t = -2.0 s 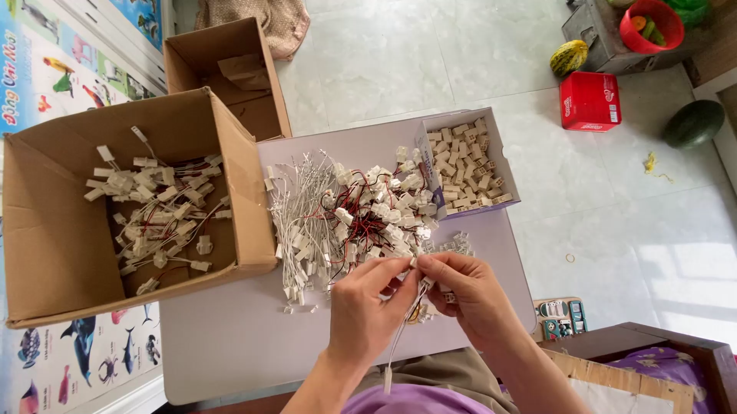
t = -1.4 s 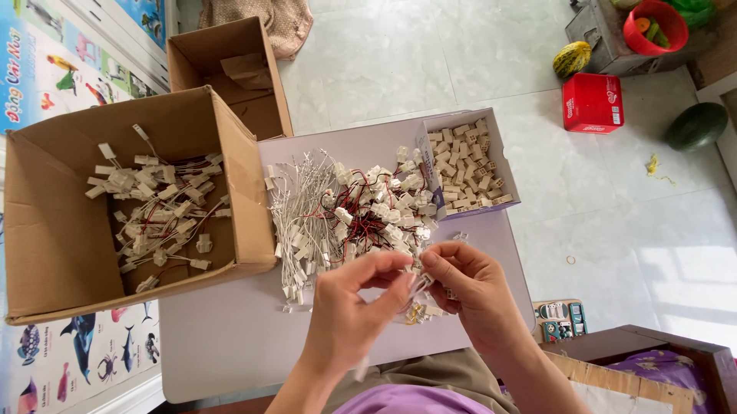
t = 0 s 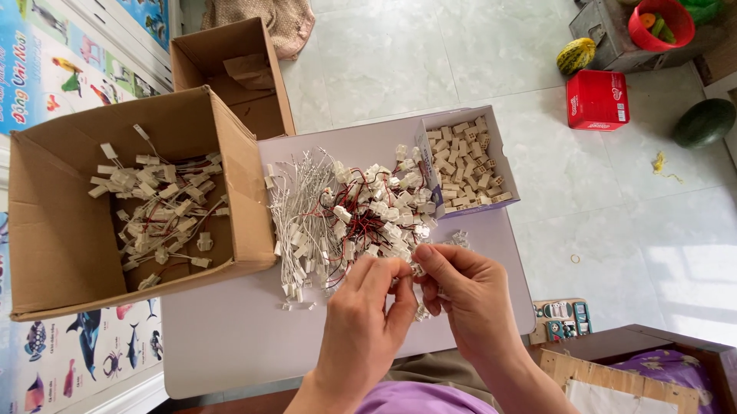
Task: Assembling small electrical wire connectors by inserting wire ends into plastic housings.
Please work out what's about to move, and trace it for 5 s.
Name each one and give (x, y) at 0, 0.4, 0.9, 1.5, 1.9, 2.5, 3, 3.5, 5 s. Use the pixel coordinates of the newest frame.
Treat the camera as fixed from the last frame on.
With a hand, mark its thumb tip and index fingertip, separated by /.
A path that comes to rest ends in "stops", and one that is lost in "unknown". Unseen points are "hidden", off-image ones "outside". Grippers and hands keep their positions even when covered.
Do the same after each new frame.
white wire connector assembly: (416, 271) (416, 272) (418, 274) (400, 277) (412, 275) hidden hidden hidden hidden
red-black wire with white plug: hidden hidden hidden hidden hidden hidden (373, 233) (392, 256) (395, 324)
left hand: (408, 285)/(403, 272) (408, 279)/(405, 271) (412, 276)/(410, 265) (405, 283)/(407, 261) (411, 283)/(413, 261) (280, 188)/(282, 186) (364, 236)/(365, 233) (391, 265)/(396, 256) (389, 286)/(397, 290)
right hand: (430, 251)/(415, 258) (425, 252)/(412, 257) (425, 251)/(411, 264) (429, 253)/(427, 257) (427, 254)/(424, 266) (431, 247)/(416, 245) (375, 258)/(381, 204) (394, 279)/(382, 297) (421, 268)/(417, 277)

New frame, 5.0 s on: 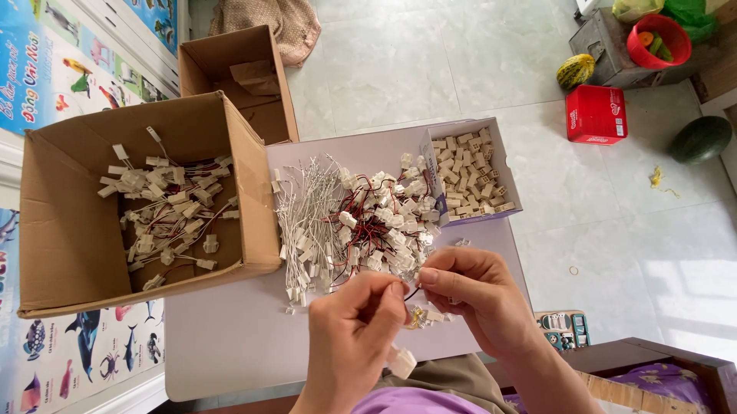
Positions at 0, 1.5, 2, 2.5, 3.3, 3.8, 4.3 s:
red-black wire with white plug: (402, 328) (416, 291) (413, 298) (390, 333) (399, 336) (382, 359) (403, 305)
left hand: (397, 290)/(405, 294) (413, 302)/(415, 311) (407, 302)/(420, 320) (400, 310)/(399, 325) (405, 326)/(403, 341) (401, 315)/(400, 329) (396, 307)/(399, 321)
right hand: (429, 273)/(425, 282) (425, 274)/(424, 286) (420, 278)/(409, 285) (435, 291)/(408, 269) (442, 286)/(419, 271) (426, 298)/(404, 277) (429, 291)/(408, 268)

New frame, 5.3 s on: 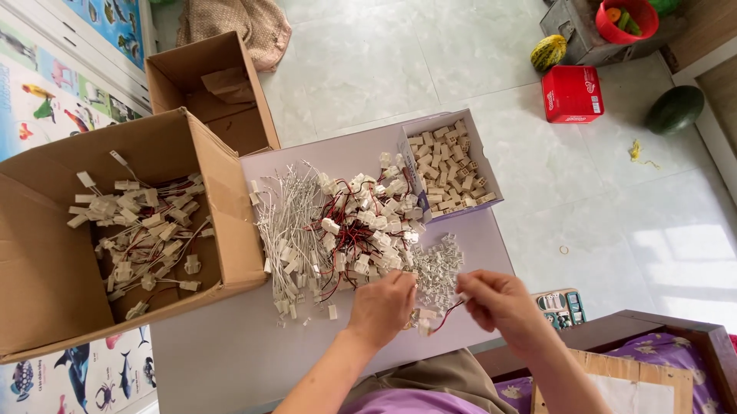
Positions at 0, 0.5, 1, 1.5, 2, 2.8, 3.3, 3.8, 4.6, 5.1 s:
red-black wire with white plug: (441, 321) (410, 342) (397, 306) (392, 312) (374, 335) (367, 368) (358, 379) (396, 319) (365, 362) (389, 354)
beige plastic housing: (463, 297) (427, 307) (417, 290) (415, 288) (400, 317) (370, 337) (359, 339) hidden hidden hidden
white wire with white plug: hidden hidden hidden hidden hidden (323, 292) (325, 291) (315, 326) (333, 310) (346, 357)
left hand: (413, 289)/(410, 286) (408, 297)/(408, 280) (409, 304)/(409, 282) (409, 304)/(408, 279) (358, 300)/(358, 287) (318, 309)/(310, 312) (311, 290)/(326, 296) (300, 318)/(303, 328) (340, 321)/(349, 321) (339, 294)/(352, 299)
right hand: (466, 278)/(459, 294) (425, 286)/(416, 299) (431, 269)/(428, 278) (428, 267)/(429, 277) (405, 296)/(401, 310) (354, 316)/(345, 321) (343, 322)/(345, 334) (397, 279)/(403, 289) (350, 325)/(361, 341) (381, 289)/(363, 286)

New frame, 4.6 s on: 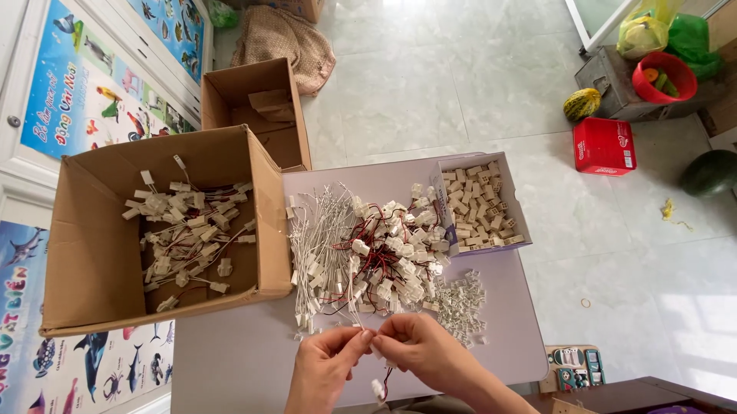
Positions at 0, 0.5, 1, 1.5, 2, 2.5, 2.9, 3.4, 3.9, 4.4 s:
red-black wire with white plug: (386, 378) (414, 371) (444, 381) (413, 372) (417, 364) (408, 358) (409, 370) (408, 357) (412, 337) (415, 334)
beige plastic housing: hidden hidden (449, 350) (442, 341) (436, 334) (430, 327) (428, 327) (426, 328) (423, 333) (420, 329)
white wire with white plug: (358, 322) (372, 368) (384, 381) (375, 387) (412, 333) (409, 343) (370, 394) (373, 387) (414, 344) (416, 336)
left hand: (364, 334)/(372, 336) (372, 305)/(383, 312) (395, 353)/(401, 363) (395, 343)/(402, 353) (405, 350)/(409, 362) (396, 356)/(397, 372) (395, 360)/(391, 374) (396, 357)/(393, 374) (400, 349)/(408, 365) (406, 342)/(411, 351)
right hand: (375, 339)/(383, 357) (413, 306)/(394, 301) (433, 329)/(412, 322) (425, 308)/(415, 309) (423, 311)/(421, 314) (440, 298)/(431, 308) (437, 299)/(428, 310) (436, 297)/(428, 311) (425, 309)/(417, 313) (420, 309)/(411, 314)

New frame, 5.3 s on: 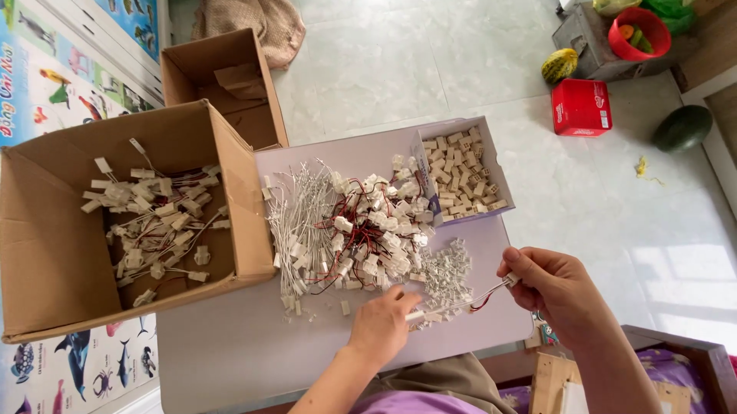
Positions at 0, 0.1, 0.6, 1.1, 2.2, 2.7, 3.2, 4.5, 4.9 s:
red-black wire with white plug: (483, 301) (488, 303) (412, 339) (418, 307) (398, 307) (285, 249) hidden hidden hidden
beige plastic housing: (510, 279) (514, 284) (432, 310) (432, 296) (421, 290) hidden hidden hidden hidden
white wire with white plug: (455, 305) (457, 307) (391, 354) hidden (396, 306) (274, 313) hidden hidden hidden
red-black wire with white plug: hidden hidden hidden hidden hidden hidden hidden (380, 325) (379, 359)
left hand: (408, 319)/(416, 308) (409, 319)/(416, 307) (410, 299)/(418, 287) (414, 287)/(406, 274) (414, 306)/(408, 286) (271, 267)/(273, 251) (344, 230)/(346, 229) (366, 283)/(380, 287) (398, 330)/(408, 337)
right hand: (512, 250)/(503, 275) (515, 256)/(506, 283) (429, 285)/(417, 297) (432, 273)/(428, 289) (438, 280)/(432, 286) (425, 281)/(412, 281) (434, 265)/(420, 275) (397, 352)/(385, 369) (411, 306)/(406, 321)

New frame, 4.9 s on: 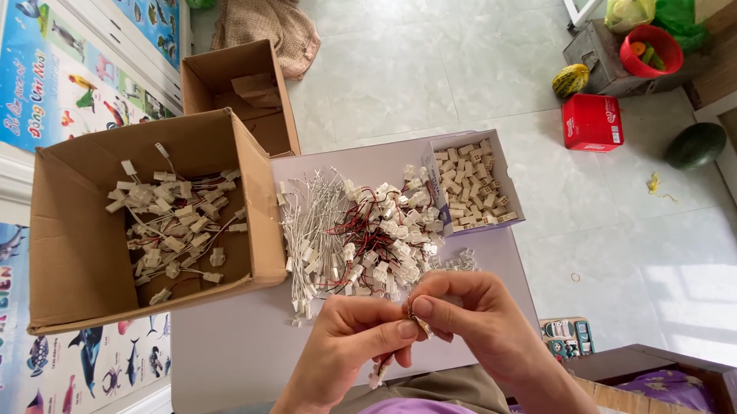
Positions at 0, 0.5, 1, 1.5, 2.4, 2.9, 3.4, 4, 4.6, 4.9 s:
red-black wire with white plug: (388, 354) (383, 356) (379, 347) (390, 358) (378, 365) (378, 363) (418, 320) (385, 366) (379, 363) (469, 305)
beige plastic housing: (423, 325) (419, 326) (410, 309) (433, 289) (435, 299) (436, 297) (432, 288) (426, 305) (430, 306) (497, 279)
left hand: (408, 327)/(417, 334) (402, 318)/(410, 327) (391, 311)/(402, 324) (403, 317)/(412, 330) (402, 321)/(406, 334) (397, 319)/(400, 331) (415, 322)/(419, 337) (401, 316)/(408, 330) (411, 318)/(422, 335) (399, 295)/(401, 292)
right hand: (421, 303)/(415, 319) (423, 291)/(410, 297) (419, 315)/(401, 291) (447, 286)/(431, 274) (446, 297)/(436, 287) (448, 297)/(437, 285) (442, 290)/(432, 278) (435, 305)/(426, 299) (440, 306)/(429, 297) (510, 274)/(499, 268)

